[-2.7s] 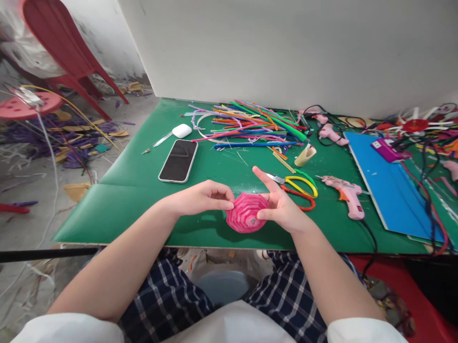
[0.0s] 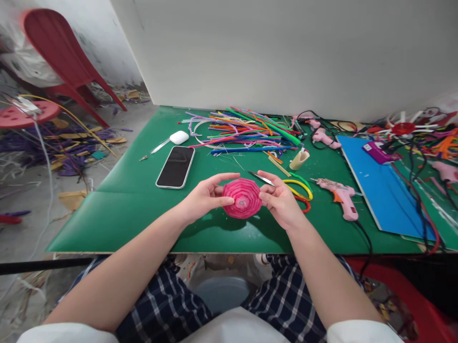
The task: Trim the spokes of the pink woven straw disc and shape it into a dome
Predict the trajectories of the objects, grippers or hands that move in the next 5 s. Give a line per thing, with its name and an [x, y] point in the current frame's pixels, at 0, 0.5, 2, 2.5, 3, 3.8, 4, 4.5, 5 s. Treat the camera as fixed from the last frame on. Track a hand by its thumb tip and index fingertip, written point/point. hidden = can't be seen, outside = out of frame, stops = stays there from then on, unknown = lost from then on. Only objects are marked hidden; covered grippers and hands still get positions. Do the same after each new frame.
pink woven disc: [242, 198] [242, 198] [243, 201] [238, 189] [239, 187] [242, 187] [242, 190] [241, 184] [233, 203]
left hand: [236, 201]/[239, 177] [237, 203]/[239, 181] [238, 209]/[242, 182] [230, 191]/[231, 169] [226, 183]/[230, 165] [225, 181]/[221, 187] [225, 184]/[222, 190] [228, 184]/[231, 188] [231, 196]/[231, 198]
right hand: [258, 194]/[258, 174] [254, 195]/[255, 183] [255, 195]/[255, 184] [257, 192]/[255, 192] [258, 191]/[257, 191] [259, 189]/[258, 190] [259, 189]/[259, 190] [259, 188]/[259, 188] [256, 193]/[249, 184]

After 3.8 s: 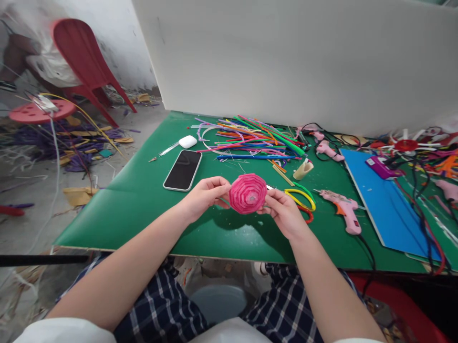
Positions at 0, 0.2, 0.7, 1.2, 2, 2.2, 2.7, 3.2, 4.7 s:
pink woven disc: [248, 193] [249, 196] [248, 190] [239, 208] [242, 215] [229, 193] [215, 180] [213, 174] [220, 189]
red and yellow scissors: [292, 197] [292, 197] [292, 197] [292, 197] [292, 197] [292, 197] [285, 198] [281, 192] [267, 203]
left hand: [233, 187]/[228, 192] [233, 190]/[229, 195] [236, 190]/[238, 193] [238, 202]/[238, 204] [244, 208]/[253, 209] [236, 196]/[235, 183] [220, 181]/[217, 167] [212, 172]/[211, 159] [219, 184]/[220, 167]
right hand: [265, 197]/[263, 198] [265, 197]/[264, 197] [265, 195]/[265, 195] [262, 200]/[255, 191] [258, 214]/[254, 207] [270, 201]/[268, 188] [290, 206]/[288, 195] [283, 201]/[289, 192] [258, 208]/[271, 209]

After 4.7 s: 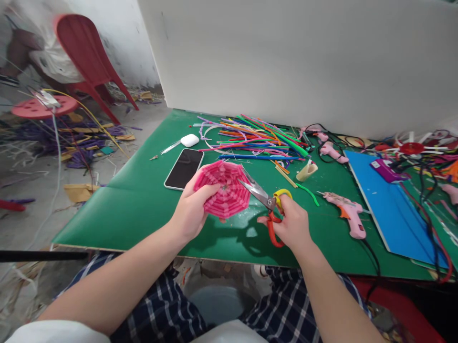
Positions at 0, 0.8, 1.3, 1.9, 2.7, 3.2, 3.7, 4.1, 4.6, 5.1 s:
pink woven disc: [223, 190] [226, 192] [226, 192] [226, 191] [231, 190] [247, 209] [249, 211] [252, 219] stops
red and yellow scissors: [272, 206] [270, 212] [269, 212] [267, 212] [289, 199] [295, 199] stops
left hand: [222, 185]/[224, 167] [227, 191]/[231, 176] [226, 190]/[229, 173] [226, 191]/[229, 171] [232, 188]/[235, 175] [251, 201]/[253, 189] [248, 202]/[246, 213] [253, 211]/[255, 213] [252, 213]/[257, 210] [250, 216]/[253, 212]
right hand: [261, 210]/[275, 211] [265, 213]/[276, 222] [264, 213]/[274, 221] [262, 211]/[274, 223] [291, 204]/[293, 195] [260, 203]/[255, 203] [264, 203]/[259, 203] [259, 208]/[253, 206] [259, 210]/[251, 208] [261, 212]/[251, 210]

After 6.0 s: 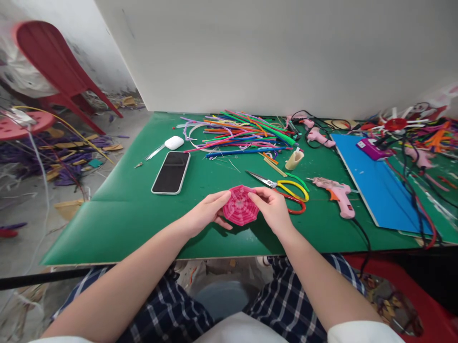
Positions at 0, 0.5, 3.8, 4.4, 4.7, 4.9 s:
pink woven disc: [240, 205] [240, 200] [216, 180] stops
left hand: [232, 193]/[242, 192] [239, 211]/[243, 189] unknown

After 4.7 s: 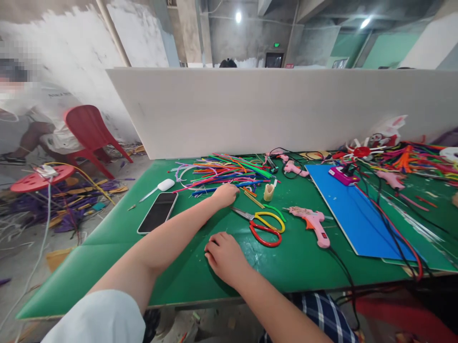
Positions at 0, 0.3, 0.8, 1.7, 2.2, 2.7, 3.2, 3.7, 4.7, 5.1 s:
thin pale strip: hidden hidden hidden hidden hidden [239, 189] [234, 214] stops
left hand: [239, 196]/[240, 192] [240, 190]/[240, 185] [244, 185]/[243, 180] [241, 189]/[240, 185] [253, 186]/[252, 182] [240, 189]/[242, 185] [231, 215]/[235, 215] [231, 216]/[234, 217] [231, 215]/[234, 218] [231, 216]/[236, 214]
right hand: [208, 254]/[207, 251] [206, 257]/[206, 253] [205, 258]/[205, 251] [204, 257]/[206, 253] [205, 257]/[204, 249] [205, 256]/[207, 253] [236, 217]/[235, 216] [238, 217]/[238, 222] [233, 218]/[234, 222] [236, 215]/[237, 219]

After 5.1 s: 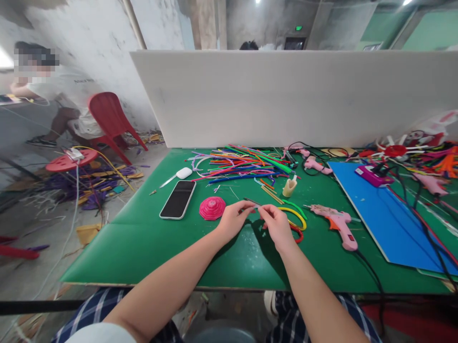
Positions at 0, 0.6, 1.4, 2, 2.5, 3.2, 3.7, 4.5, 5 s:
thin pale strip: [256, 207] [255, 211] [263, 210] [262, 213] [240, 226] hidden hidden hidden hidden
short light blue straw piece: hidden hidden hidden [240, 180] [211, 199] [219, 205] [223, 204] [221, 204] [220, 201]
left hand: [253, 209]/[258, 207] [249, 210]/[255, 206] [259, 183]/[259, 178] [240, 182]/[240, 182] [208, 200]/[209, 200] [212, 205]/[216, 204] [222, 211]/[224, 213] [221, 210]/[222, 214] [214, 205]/[217, 207]
right hand: [259, 208]/[258, 212] [260, 216]/[259, 218] [265, 213]/[262, 216] [265, 213]/[263, 216] [249, 223]/[248, 226] [224, 206]/[223, 210] [224, 198]/[224, 201] stops

